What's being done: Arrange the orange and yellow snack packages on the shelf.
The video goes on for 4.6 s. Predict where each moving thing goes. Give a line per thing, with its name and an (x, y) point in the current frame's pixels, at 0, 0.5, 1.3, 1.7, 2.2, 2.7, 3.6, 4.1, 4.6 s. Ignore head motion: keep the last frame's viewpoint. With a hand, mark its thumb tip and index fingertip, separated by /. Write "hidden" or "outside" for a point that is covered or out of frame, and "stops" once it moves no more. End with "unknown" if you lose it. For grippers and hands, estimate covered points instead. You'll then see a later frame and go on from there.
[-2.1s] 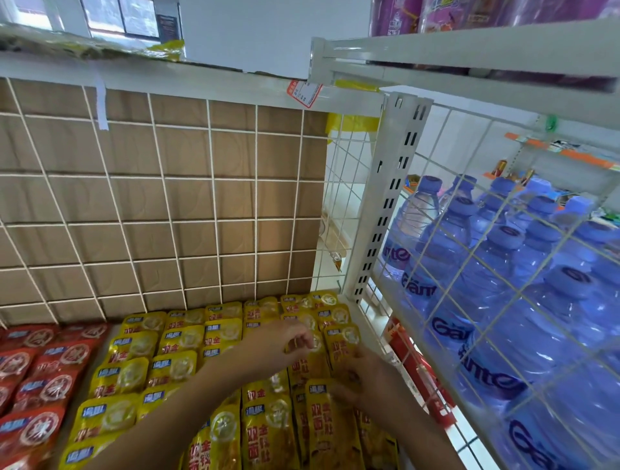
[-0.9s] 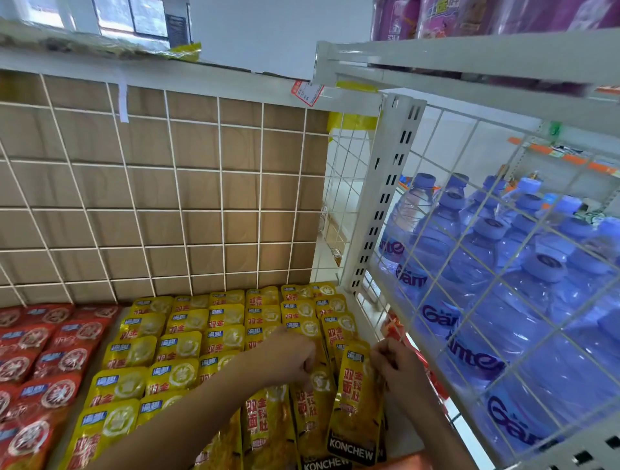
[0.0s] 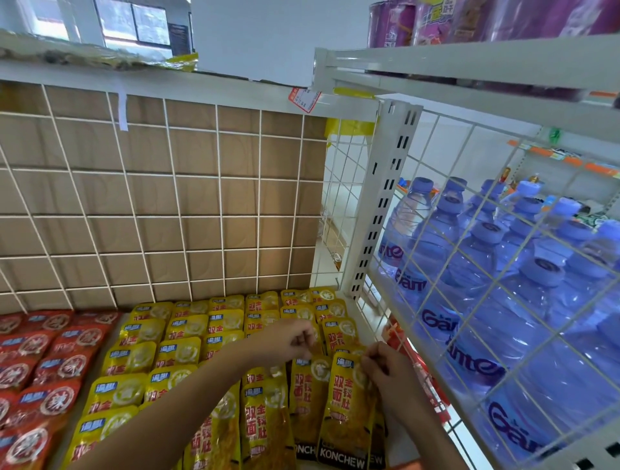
yellow Konchew snack packet: (347, 409) (320, 415) (315, 418) (321, 421) (320, 425) (323, 432) (323, 435) (316, 420) (316, 420)
yellow Konchew snack packet: (308, 405) (306, 360) stops
yellow Konchew snack packet: (378, 441) (378, 441) (378, 441) (378, 441) (378, 441) (358, 416) (364, 411) (372, 402) (363, 392)
left hand: (312, 352)/(313, 343) (305, 343)/(310, 339) (302, 341)/(303, 338) (301, 340)/(302, 337) (300, 341)/(302, 338) (324, 384)/(333, 352) (330, 444)/(344, 381) (318, 323)/(321, 305) (339, 316)/(338, 311)
right hand: (361, 360)/(361, 368) (320, 367)/(323, 373) (315, 369)/(315, 374) (326, 367)/(316, 374) (321, 365)/(311, 367) (357, 353)/(356, 348) (378, 362)/(368, 354) (361, 359)/(365, 348) (349, 364)/(361, 341)

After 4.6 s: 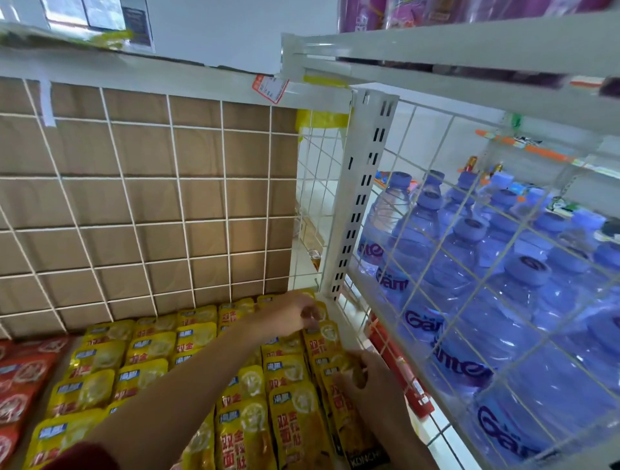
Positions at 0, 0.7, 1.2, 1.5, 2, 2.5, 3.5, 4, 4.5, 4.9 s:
yellow Konchew snack packet: (350, 414) (344, 408) (344, 399) (352, 406) (344, 431) (346, 430) (344, 431) (341, 421) stops
yellow Konchew snack packet: (322, 338) (320, 339) (323, 338) (325, 350) (326, 361) (326, 361) (320, 363) stops
left hand: (320, 320)/(319, 315) (317, 330)/(319, 324) (321, 346)/(322, 332) (325, 348)/(335, 328) (323, 351)/(338, 331) (323, 352)/(340, 333) (299, 330)/(314, 311) (289, 310)/(298, 291) (294, 317)/(305, 296) (310, 322)/(316, 315)
right hand: (332, 372)/(344, 346) (331, 362)/(342, 340) (328, 356)/(346, 333) (339, 374)/(352, 342) (333, 393)/(344, 362) (334, 392)/(345, 365) (316, 380)/(328, 340) (314, 338)/(321, 313) (310, 345)/(321, 313) (323, 343)/(328, 325)

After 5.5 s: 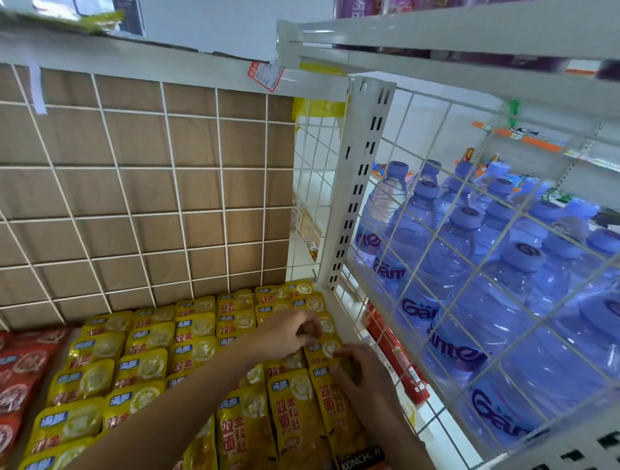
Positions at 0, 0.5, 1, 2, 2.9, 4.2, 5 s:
left hand: (317, 338)/(321, 334) (316, 335)/(322, 333) (315, 333)/(320, 331) (307, 321)/(311, 308) (302, 397)/(292, 332) (234, 333)/(233, 297) (294, 306)/(290, 289)
right hand: (329, 363)/(330, 353) (330, 363)/(331, 352) (335, 363)/(331, 352) (325, 354)/(328, 325) (297, 342)/(312, 303) (295, 314)/(301, 283) (294, 300)/(289, 287)

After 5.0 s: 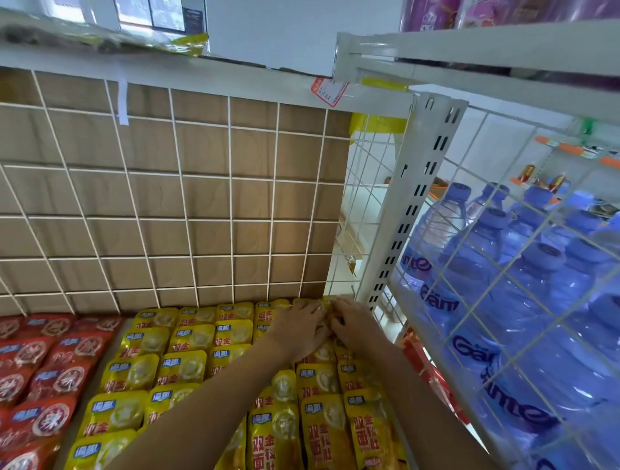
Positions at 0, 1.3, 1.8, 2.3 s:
left hand: (330, 323)/(327, 304) (327, 321)/(327, 306) (296, 320)/(287, 304) (311, 327)/(310, 305)
right hand: (331, 317)/(326, 302) (332, 316)/(329, 302) (319, 315)/(312, 304) (320, 316)/(311, 308)

